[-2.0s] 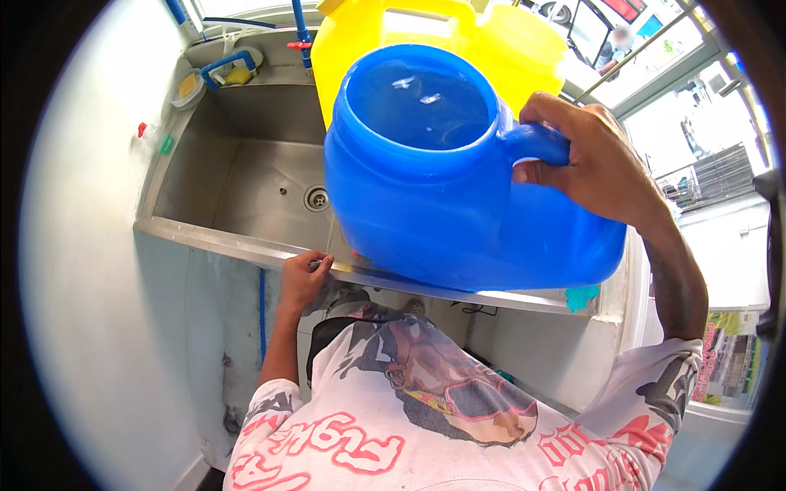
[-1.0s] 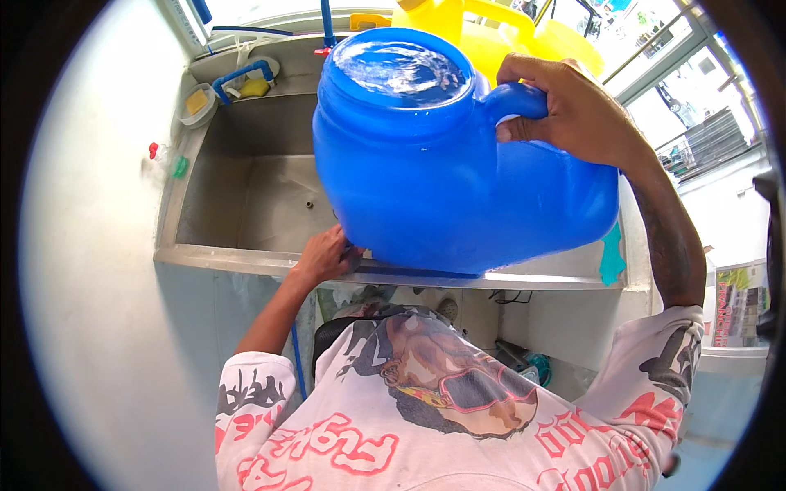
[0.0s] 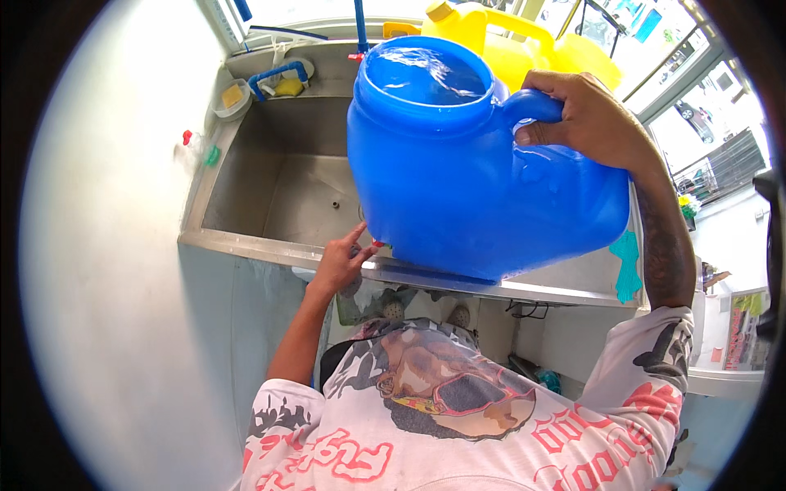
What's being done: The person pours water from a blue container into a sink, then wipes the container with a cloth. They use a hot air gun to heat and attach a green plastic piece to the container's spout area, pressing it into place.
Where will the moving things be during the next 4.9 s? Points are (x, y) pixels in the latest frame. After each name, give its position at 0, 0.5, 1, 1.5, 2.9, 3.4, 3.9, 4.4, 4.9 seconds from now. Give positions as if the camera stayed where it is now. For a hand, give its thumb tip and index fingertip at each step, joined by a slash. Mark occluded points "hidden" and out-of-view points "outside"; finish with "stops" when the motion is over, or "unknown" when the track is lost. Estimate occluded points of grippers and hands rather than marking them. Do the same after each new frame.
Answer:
blue plastic water container: (473, 178) (484, 189) (496, 189) (495, 184) (525, 162) (529, 159) (532, 153) (569, 170) (629, 197)
grey cloth: (350, 285) (356, 268) (366, 274) (371, 282) (369, 270) (377, 270) (382, 265) (385, 282) (437, 294)
left hand: (370, 250)/(366, 241) (387, 232)/(383, 236) (391, 242)/(382, 235) (382, 236)/(376, 237) (392, 247)/(393, 237) (398, 246)/(399, 240) (399, 245)/(401, 236) (394, 257)/(399, 246) (446, 264)/(452, 256)
right hand: (516, 139)/(516, 97) (522, 136)/(522, 93) (531, 144)/(535, 101) (533, 146)/(538, 108) (561, 133)/(565, 101) (566, 131)/(567, 100) (568, 132)/(567, 103) (573, 141)/(566, 106) (640, 175)/(635, 149)

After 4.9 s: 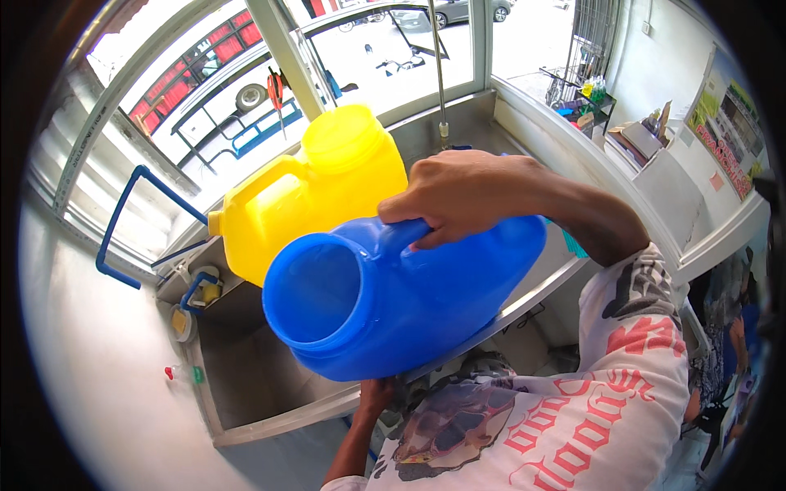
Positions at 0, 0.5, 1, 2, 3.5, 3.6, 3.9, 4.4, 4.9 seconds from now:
blue plastic water container: (405, 298) (497, 232) (530, 178) (538, 170) stops
large blue screw cap: hidden hidden hidden hidden (291, 238) (291, 238) (291, 238) (291, 238) (291, 303)
white inner lid: hidden hidden hidden hidden (293, 238) (293, 238) (293, 238) (293, 238) (293, 305)
grey cloth: (398, 396) (438, 348) (486, 283) (319, 342) (383, 382) (384, 407) (365, 393) (318, 285) (309, 354)
left hand: (390, 372)/(390, 362) (445, 330)/(437, 324) (471, 243)/(466, 252) (291, 309)/(297, 311) (360, 349)/(352, 334) (362, 367)/(361, 358) (342, 358)/(347, 357) (299, 252)/(300, 265) (298, 324)/(305, 327)
right hand: (417, 251)/(400, 226) (532, 192)/(529, 170) (553, 126)/(558, 123) (549, 111)/(556, 114) (414, 180)/(417, 141) (601, 123)/(592, 105) (657, 164)/(639, 142) (604, 197)/(596, 193) (495, 346)/(490, 352)

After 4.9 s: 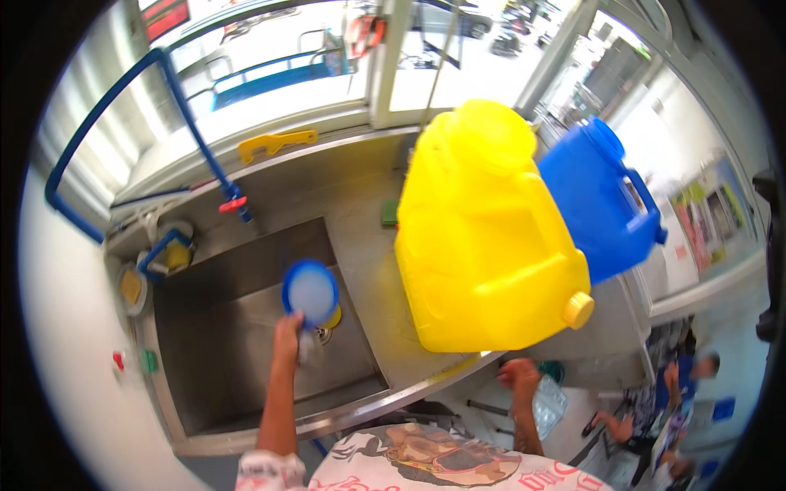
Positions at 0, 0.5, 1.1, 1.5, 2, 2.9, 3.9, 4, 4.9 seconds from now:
large blue screw cap: (311, 293) (455, 387) outside (273, 373) (265, 391) (667, 135) (598, 133) (601, 130) (589, 132)
white inner lid: (312, 296) (452, 385) hidden hidden hidden (677, 145) hidden hidden hidden
grey cloth: (309, 352) (400, 433) (246, 484) (311, 409) (310, 410) hidden (572, 260) (572, 264) (582, 267)
left hand: (299, 315)/(305, 320) (411, 398)/(411, 405) outside/(181, 434) (249, 354)/(267, 340) (254, 389)/(270, 360) (441, 454)/(425, 447) (629, 265)/(618, 218) (630, 266)/(618, 221) (625, 268)/(617, 225)
right hand: (516, 358)/(509, 363) (448, 411)/(420, 367) (250, 486)/(145, 371) (257, 367)/(268, 325) (258, 396)/(256, 341) (712, 151)/(674, 116) (591, 149)/(569, 113) (602, 154)/(573, 110) (601, 148)/(590, 122)

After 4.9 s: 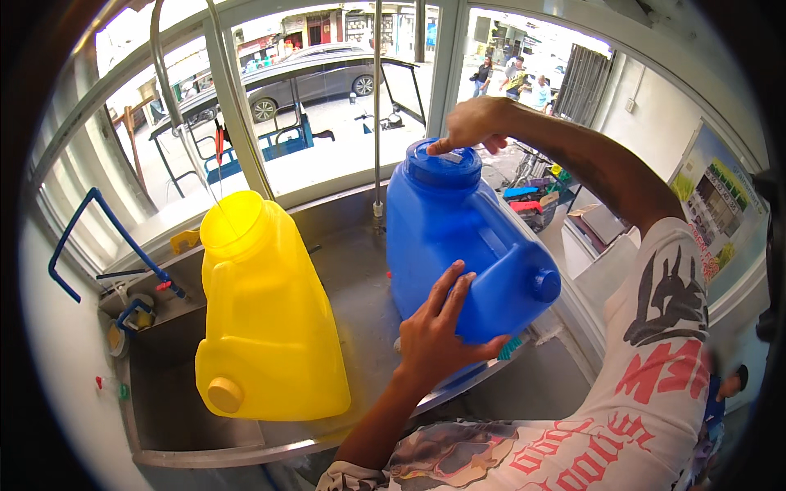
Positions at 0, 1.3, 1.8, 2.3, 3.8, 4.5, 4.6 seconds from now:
blue plastic water container: (464, 252) (462, 263) stops
large blue screw cap: (442, 161) (444, 161) (442, 161) (441, 162) (442, 154) (562, 160) (604, 155)
white inner lid: hidden hidden hidden hidden hidden (375, 327) (383, 312)
grey cloth: (399, 345) (398, 345) (396, 345) hidden (390, 309) (386, 361) (371, 354)
left hand: (499, 336)/(466, 279) (502, 332)/(467, 274) (502, 330)/(464, 270) (496, 338)/(462, 280) (373, 279)/(369, 276) (383, 344)/(379, 342) (372, 319)/(365, 320)
right hand: (440, 177)/(456, 147) (421, 155)/(474, 140) (409, 161)/(452, 143) (432, 191)/(406, 147) (470, 185)/(416, 134) (555, 210)/(546, 113) (594, 202)/(600, 111)

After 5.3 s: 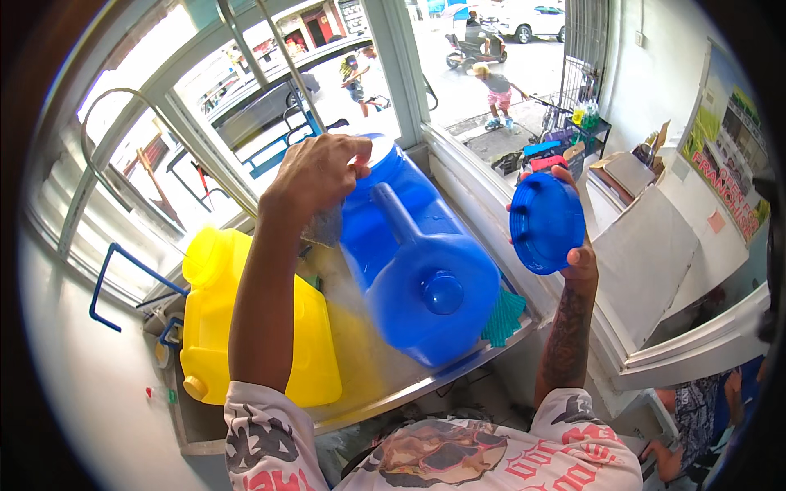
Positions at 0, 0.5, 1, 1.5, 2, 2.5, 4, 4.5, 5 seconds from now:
blue plastic water container: (411, 258) (411, 258) (411, 258) (411, 258) (411, 258) (411, 258) (411, 258) (408, 238) (409, 238)
large blue screw cap: (545, 222) (546, 234) (522, 217) (503, 196) (409, 87) (329, 103) (274, 130) (322, 169) (310, 171)
white inner lid: (376, 150) (364, 152) (368, 153) (368, 152) (361, 154) (361, 154) (361, 154) hidden hidden
grey cloth: (323, 225) (316, 191) (320, 195) (327, 186) (325, 177) (320, 185) (327, 247) (325, 325) (336, 332)
left hand: (360, 169)/(355, 166) (379, 167)/(362, 157) (380, 170)/(386, 133) (385, 169)/(369, 125) (363, 128)/(359, 124) (350, 135)/(348, 138) (286, 201)/(296, 199) (430, 307)/(387, 267) (435, 310)/(394, 273)
right hand: (573, 257)/(552, 168) (566, 264)/(542, 183) (544, 249)/(516, 160) (545, 224)/(513, 132) (417, 68)/(450, 39) (325, 76)/(363, 67) (307, 124)/(305, 79) (354, 196)/(340, 150) (363, 192)/(332, 151)

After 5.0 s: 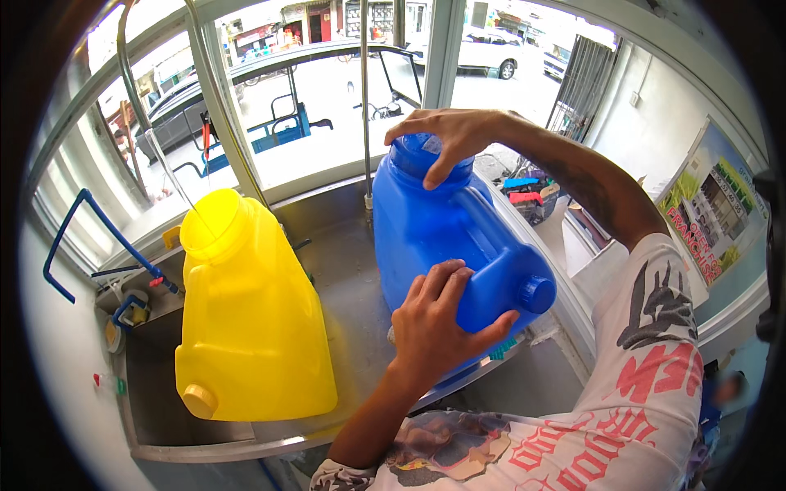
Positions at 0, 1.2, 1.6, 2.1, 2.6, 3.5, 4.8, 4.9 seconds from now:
blue plastic water container: (454, 245) (453, 257) (454, 258) (438, 253) (453, 266) (403, 292) (398, 382) (398, 382)
large blue screw cap: (430, 153) (432, 159) (425, 159) (403, 166) (421, 169) (421, 169) hidden hidden
grey cloth: (393, 334) (394, 338) (394, 338) (403, 334) (393, 334) hidden (435, 463) (412, 478)
left hand: (509, 313)/(467, 276) (508, 309)/(469, 270) (511, 309)/(467, 269) (517, 306)/(473, 268) (509, 306)/(467, 266) (400, 370)/(340, 324) (405, 460)/(400, 450) (392, 459)/(385, 448)
right hand: (428, 191)/(390, 142) (399, 141)/(442, 120) (430, 186)/(399, 137) (417, 185)/(404, 136) (501, 133)/(475, 125) (460, 308)/(434, 291) (490, 428)/(482, 428) (479, 438)/(476, 430)

